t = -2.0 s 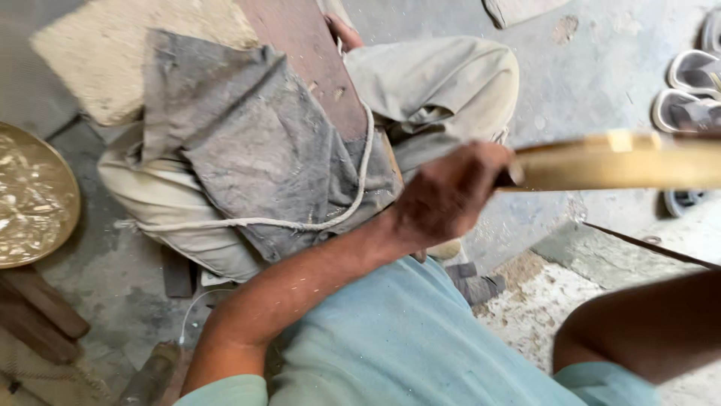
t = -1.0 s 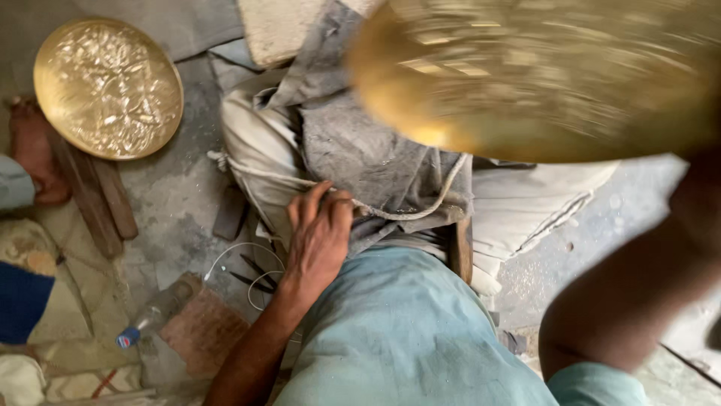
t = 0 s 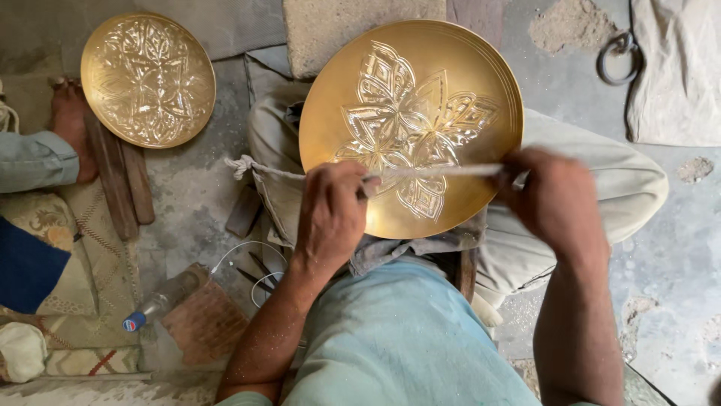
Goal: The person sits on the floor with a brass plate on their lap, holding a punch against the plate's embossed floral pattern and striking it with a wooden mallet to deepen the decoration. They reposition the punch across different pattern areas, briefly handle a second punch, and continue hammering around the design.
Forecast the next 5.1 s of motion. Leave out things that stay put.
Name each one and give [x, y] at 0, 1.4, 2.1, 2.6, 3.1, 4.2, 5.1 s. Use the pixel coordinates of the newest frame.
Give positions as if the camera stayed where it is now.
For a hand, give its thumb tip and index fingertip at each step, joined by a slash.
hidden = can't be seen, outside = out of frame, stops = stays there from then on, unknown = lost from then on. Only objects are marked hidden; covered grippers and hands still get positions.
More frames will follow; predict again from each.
brass plate with partly engraved floral pattern: [411, 129] [411, 129] [393, 133] [392, 131] [394, 125] stops
wooden mallet stick: [466, 268] [457, 161] [500, 150] [528, 108] [585, 158] [525, 15] [488, 32]
metal punch: [367, 187] [263, 144] [285, 118] [281, 156] [256, 160] [377, 101] [399, 99]
white rope: [417, 171] [405, 146] stops
left hand: [374, 181]/[356, 181] [274, 141]/[273, 121] [303, 111]/[290, 106] [293, 140]/[292, 150] [277, 159]/[264, 143] [403, 106]/[380, 89] [419, 108]/[403, 105]
right hand: [483, 179]/[489, 164] [467, 212]/[479, 160] [510, 213]/[524, 181] [518, 148]/[505, 95] [552, 173]/[565, 164] [570, 70]/outside [561, 61]/[535, 16]

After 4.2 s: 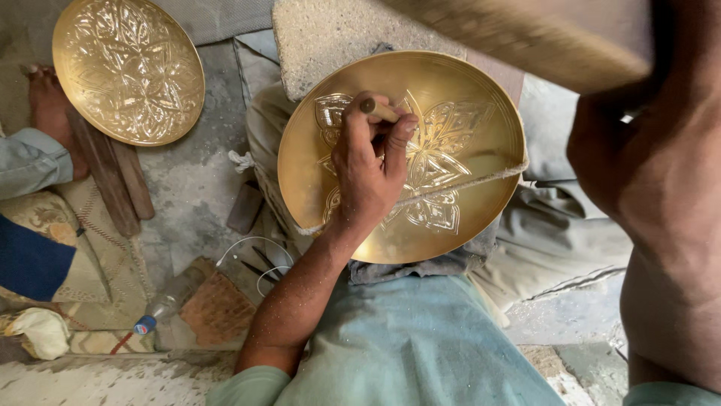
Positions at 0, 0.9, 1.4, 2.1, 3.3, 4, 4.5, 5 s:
wooden mallet stick: [563, 39] [516, 54] [581, 158] [637, 150] [527, 71] [635, 159] [648, 149] [502, 55]
metal punch: [383, 113] [407, 111] [476, 127] [476, 126] [405, 114] [390, 97] [440, 95] [375, 91]
left hand: [412, 120]/[387, 98] [430, 122]/[412, 117] [441, 123]/[484, 112] [447, 125]/[486, 110] [425, 123]/[406, 103] [402, 115]/[390, 81] [419, 110]/[443, 76] [396, 108]/[378, 86]
right hand: [607, 103]/[639, 25] [599, 92]/[575, 43] [580, 199]/[611, 168] [590, 182]/[613, 160] [595, 79]/[568, 17] [578, 213]/[622, 180] [596, 164]/[644, 123] [585, 71]/[564, 9]

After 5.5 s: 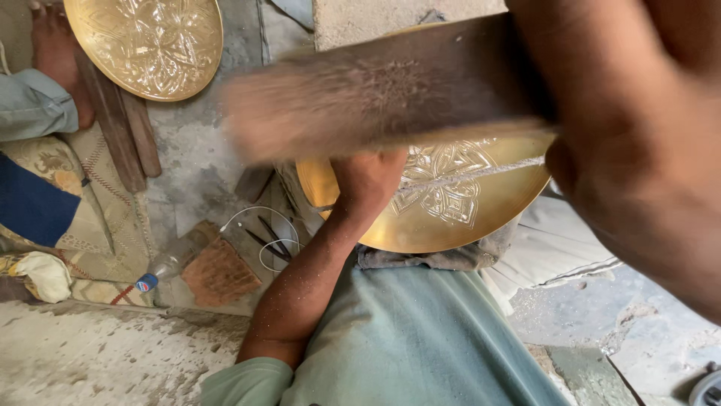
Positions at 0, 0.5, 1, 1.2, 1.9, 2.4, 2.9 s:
wooden mallet stick: [439, 85] [519, 34] [595, 76] [622, 91] [640, 186] [647, 204] [638, 222]
metal punch: [404, 79] [398, 90] [457, 66] [458, 69] [504, 128] [509, 131] [510, 129]
left hand: [392, 118]/[384, 131] [422, 95]/[407, 92] [435, 87]/[459, 45] [435, 94]/[454, 56] [466, 119]/[515, 102] [479, 118]/[503, 113] [478, 117]/[513, 109]
right hand: [586, 76]/[539, 2] [642, 67]/outside unknown

